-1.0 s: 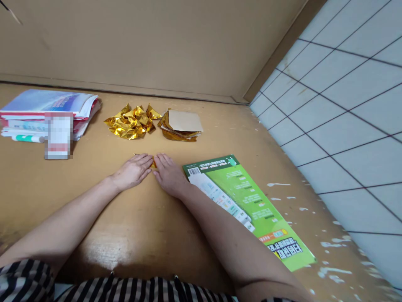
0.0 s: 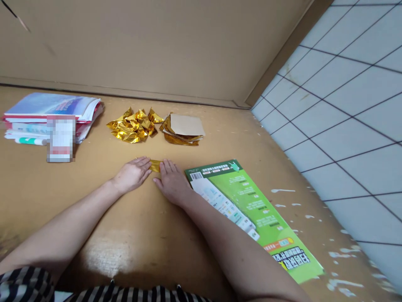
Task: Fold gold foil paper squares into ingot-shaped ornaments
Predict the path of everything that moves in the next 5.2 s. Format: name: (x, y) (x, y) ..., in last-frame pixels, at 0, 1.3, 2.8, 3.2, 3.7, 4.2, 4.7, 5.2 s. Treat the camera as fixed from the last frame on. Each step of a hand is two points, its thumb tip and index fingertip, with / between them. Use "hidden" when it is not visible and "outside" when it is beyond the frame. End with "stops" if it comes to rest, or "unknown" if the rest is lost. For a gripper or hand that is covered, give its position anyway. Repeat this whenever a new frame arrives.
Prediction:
left hand: (150, 170)/(152, 165) (147, 167)/(147, 167) (152, 175)/(160, 168) (151, 175)/(159, 167) (152, 175)/(159, 167) (148, 170)/(152, 163) (148, 169)/(152, 163) (147, 170)/(155, 166)
right hand: (153, 177)/(158, 163) (153, 177)/(158, 162) (152, 177)/(152, 161) stops

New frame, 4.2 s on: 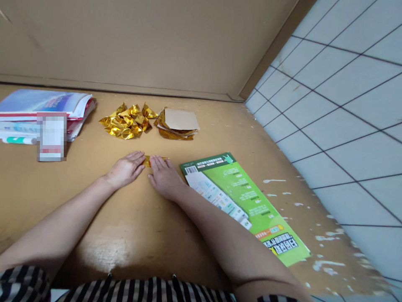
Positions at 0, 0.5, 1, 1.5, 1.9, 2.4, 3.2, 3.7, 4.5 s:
left hand: (144, 166)/(147, 158) (143, 165)/(147, 158) (143, 166)/(151, 161) (146, 168)/(152, 161) (153, 177)/(159, 165) (145, 168)/(149, 161) (144, 166)/(148, 161) (143, 166)/(148, 161) (146, 172)/(156, 164)
right hand: (148, 173)/(149, 157) (148, 174)/(145, 158) (148, 173)/(146, 158) (156, 170)/(154, 158) (154, 171)/(153, 157) (156, 170)/(154, 157) (143, 177)/(144, 159) (147, 176)/(155, 160) (147, 175)/(155, 160)

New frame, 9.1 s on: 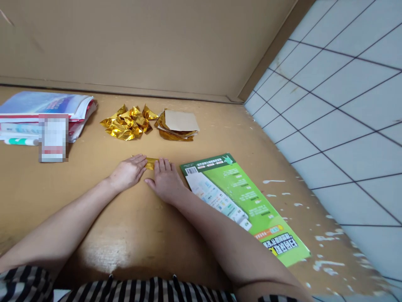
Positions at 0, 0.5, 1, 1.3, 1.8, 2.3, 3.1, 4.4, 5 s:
left hand: (144, 167)/(148, 163) (144, 166)/(143, 164) (142, 171)/(154, 165) (141, 171)/(155, 164) (142, 171)/(154, 164) (142, 168)/(151, 163) (140, 163)/(142, 162) (139, 162)/(139, 162) (148, 172)/(144, 160)
right hand: (145, 178)/(154, 161) (145, 177)/(154, 160) (145, 178)/(154, 161) (144, 177)/(150, 159) (142, 181)/(146, 159) (143, 178)/(149, 160) (157, 164)/(160, 163) stops

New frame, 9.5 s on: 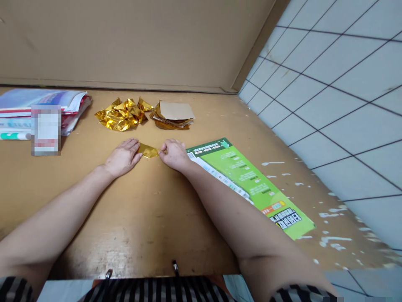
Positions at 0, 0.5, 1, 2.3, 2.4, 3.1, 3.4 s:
folded gold foil paper: (148, 151) (143, 149) (140, 144) (144, 148) stops
left hand: (141, 154)/(141, 146) (147, 155)/(146, 149) (137, 138)/(135, 140) (137, 148)/(137, 145) (136, 147)/(136, 146) (134, 142)/(133, 142) (134, 143)/(132, 141)
right hand: (159, 151)/(159, 151) (147, 150)/(149, 148) (153, 147)/(153, 153) (150, 155)/(150, 154) (152, 152)/(153, 153) (155, 148)/(155, 147) (155, 149)/(156, 147)

